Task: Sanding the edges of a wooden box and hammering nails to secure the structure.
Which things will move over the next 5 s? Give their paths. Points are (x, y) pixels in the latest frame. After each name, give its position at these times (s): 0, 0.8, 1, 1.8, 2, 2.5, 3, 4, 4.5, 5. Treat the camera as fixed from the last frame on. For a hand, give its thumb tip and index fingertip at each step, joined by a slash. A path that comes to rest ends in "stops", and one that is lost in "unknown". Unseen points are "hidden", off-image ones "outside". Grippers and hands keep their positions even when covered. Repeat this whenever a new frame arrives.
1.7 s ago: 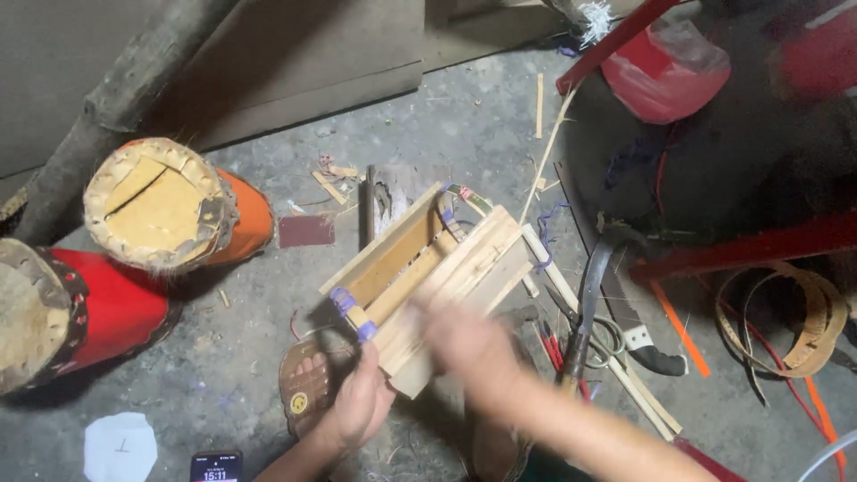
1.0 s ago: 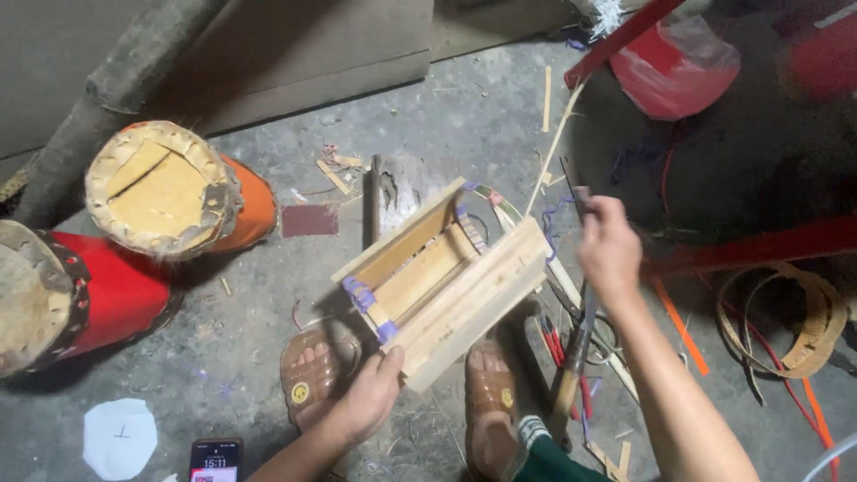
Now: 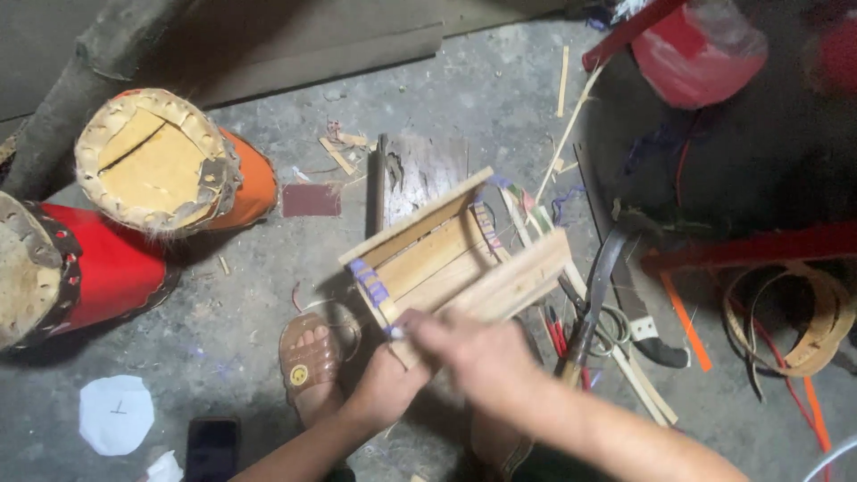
wooden slatted drum frame: (453, 265) (451, 266) (451, 268) (453, 261) (443, 267) (448, 271) (445, 266) (439, 259) (436, 271) (447, 262)
folded sandpaper with white backing: (399, 329) (454, 283) (487, 252) (421, 316) (525, 229) (451, 293) (433, 314) (423, 338) (459, 276) (400, 332)
left hand: (439, 357)/(440, 338) (435, 358)/(439, 327) (438, 356)/(439, 323) (433, 353)/(435, 323) (431, 356)/(434, 323) (415, 336)/(422, 306) (376, 320)/(412, 304) (370, 316)/(390, 308) (374, 324)/(395, 314) (372, 320)/(416, 314)
right hand: (450, 342)/(427, 306) (477, 310)/(452, 278) (512, 288)/(488, 261) (469, 332)/(432, 296) (538, 256)/(517, 225) (482, 291)/(470, 274) (447, 330)/(431, 324) (439, 346)/(431, 317) (486, 301)/(468, 292) (426, 325)/(426, 317)

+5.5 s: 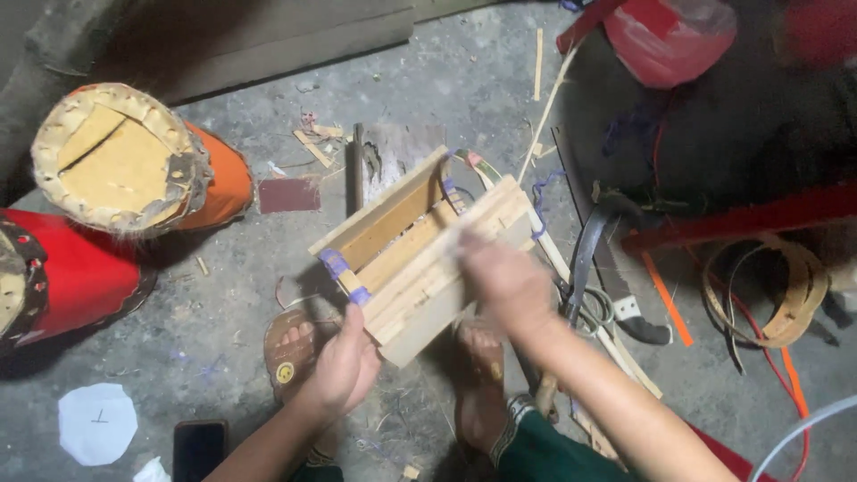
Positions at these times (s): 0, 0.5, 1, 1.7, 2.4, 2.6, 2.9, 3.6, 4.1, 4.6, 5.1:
wooden slatted drum frame: (422, 254) (421, 256) (429, 262) (437, 254) (420, 280) (411, 287) (360, 282) (421, 210) (435, 228) (437, 228) (436, 221)
folded sandpaper with white backing: (466, 242) (511, 190) (421, 265) (478, 242) (552, 213) (510, 221) (470, 217) (533, 239) (512, 263) stops
left hand: (353, 303)/(389, 286) (420, 351)/(415, 315) (416, 345)/(415, 315) (425, 348)/(423, 314) (336, 297)/(355, 267) (313, 282)/(350, 261) (326, 310)/(329, 254) (477, 309)/(474, 252) (411, 208)/(395, 139) (390, 195)/(395, 140) (317, 195)/(308, 143)
right hand: (456, 271)/(454, 261) (520, 216)/(504, 198) (455, 274)/(428, 250) (501, 280)/(474, 256) (562, 220)/(548, 208) (510, 239)/(507, 218) (487, 231)/(483, 210) (548, 228)/(549, 210) (466, 229)/(461, 191) (451, 161)/(449, 110) (468, 162)/(449, 125)

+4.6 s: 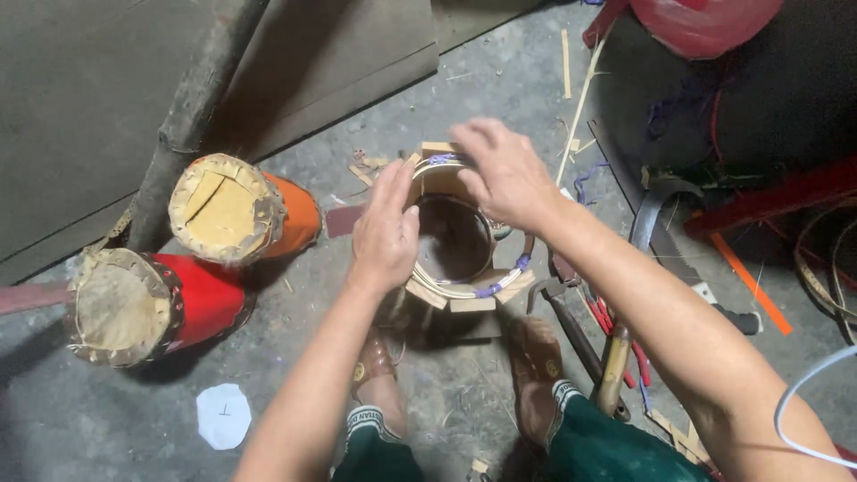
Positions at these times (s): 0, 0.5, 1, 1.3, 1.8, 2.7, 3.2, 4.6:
wooden slatted drum frame: (458, 234) (455, 228) (462, 256) (453, 257) (459, 257) (459, 257) (463, 261) (455, 268)
claw hammer with dark handle: (576, 337) (576, 337) (576, 337) (576, 337) (576, 337) (611, 297) (571, 208) (507, 215)
left hand: (412, 212)/(411, 166) (352, 220)/(345, 181) (383, 243)/(392, 202) (422, 294)/(389, 216) (424, 286)/(380, 231) (417, 278)/(386, 230) (458, 202)/(475, 159) (440, 240)/(412, 175)
right hand: (464, 175)/(455, 132) (479, 173)/(456, 145) (482, 206)/(473, 165) (494, 247)/(480, 215) (631, 300)/(642, 286) (610, 305)/(604, 301) (552, 229)/(556, 162) (509, 243)/(491, 188)

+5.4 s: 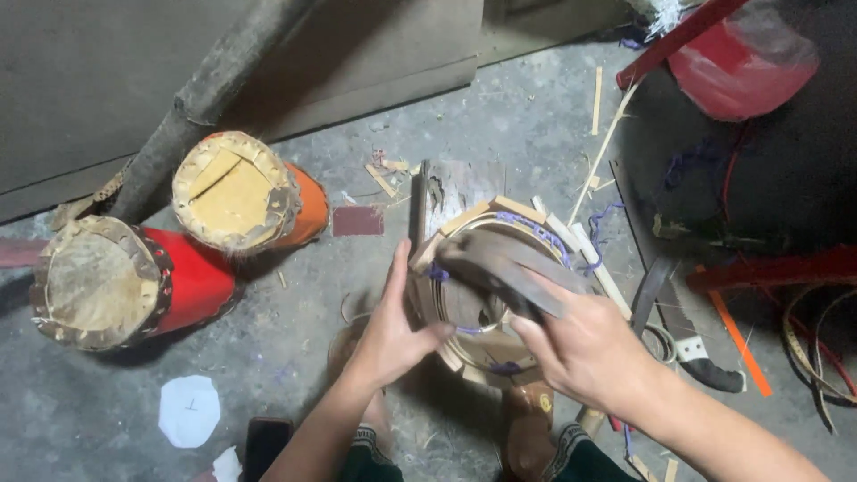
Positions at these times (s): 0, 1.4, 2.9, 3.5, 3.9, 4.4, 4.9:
folded sandpaper with white backing: (558, 297) (558, 297) (558, 297) (558, 297) (558, 297) (569, 288) (590, 298)
claw hammer with dark handle: (522, 295) (522, 344) (597, 437) (689, 362) (671, 401) (671, 385) (671, 385)
left hand: (462, 325)/(405, 239) (473, 374)/(408, 256) (480, 391)/(469, 351) (478, 388)/(468, 340) (477, 396)/(481, 348) (525, 394)/(530, 325) (453, 332)/(446, 298)
right hand: (516, 317)/(506, 264) (513, 371)/(494, 318) (602, 464)/(576, 415) (666, 373)/(679, 352) (670, 377)/(697, 358) (547, 310)/(559, 289) (576, 304)/(574, 313)

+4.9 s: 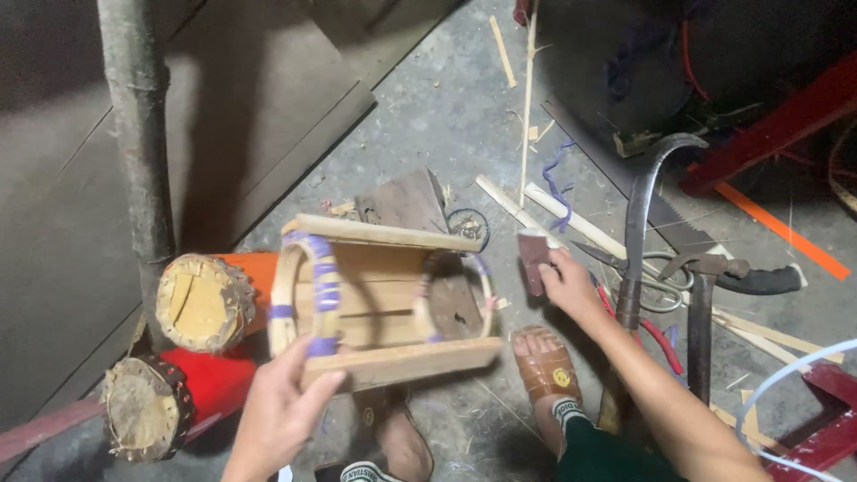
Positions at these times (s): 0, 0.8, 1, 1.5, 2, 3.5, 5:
wooden slatted drum frame: (382, 301) (406, 299) (412, 302) (406, 303) (414, 298) (415, 298) (381, 291)
folded sandpaper with white backing: (534, 261) (337, 361) (343, 362) (361, 361) hidden (353, 376) (389, 308)
left hand: (346, 372)/(347, 337) (388, 375)/(388, 343) (397, 378)/(396, 343) (389, 379)/(396, 352) (387, 376)/(390, 355) (404, 385)/(398, 363) (410, 369)/(395, 326)
right hand: (544, 265)/(547, 274) (366, 381)/(381, 376) (374, 381)/(373, 359) (389, 382)/(403, 358) (361, 395)/(356, 367) (382, 365)/(362, 364) (417, 314)/(412, 273)

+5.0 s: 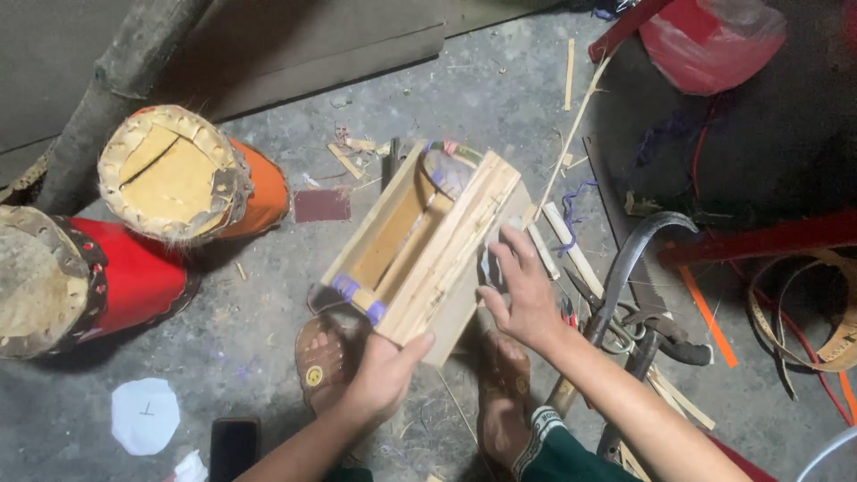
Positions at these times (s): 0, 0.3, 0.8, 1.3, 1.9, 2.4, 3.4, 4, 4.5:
wooden slatted drum frame: (422, 248) (435, 263) (425, 263) (421, 262) (430, 265) stops
folded sandpaper with white backing: (491, 268) (515, 253) (531, 201) (521, 203) (502, 237) (458, 307) (511, 202) (442, 289) (544, 212)
left hand: (435, 338)/(423, 289) (433, 354)/(428, 308) (432, 351)/(428, 305) (426, 354)/(413, 314) (425, 356)/(413, 313) (424, 355)/(411, 317) (429, 361)/(411, 338) (429, 361)/(423, 341) (422, 358)/(405, 332)
right hand: (481, 285)/(489, 242) (506, 273)/(501, 261) (518, 237)/(517, 208) (524, 244)/(492, 221) (505, 279)/(485, 269) (497, 320)/(457, 300) (501, 259)/(471, 226) (479, 325)/(435, 293) (547, 260)/(516, 212)

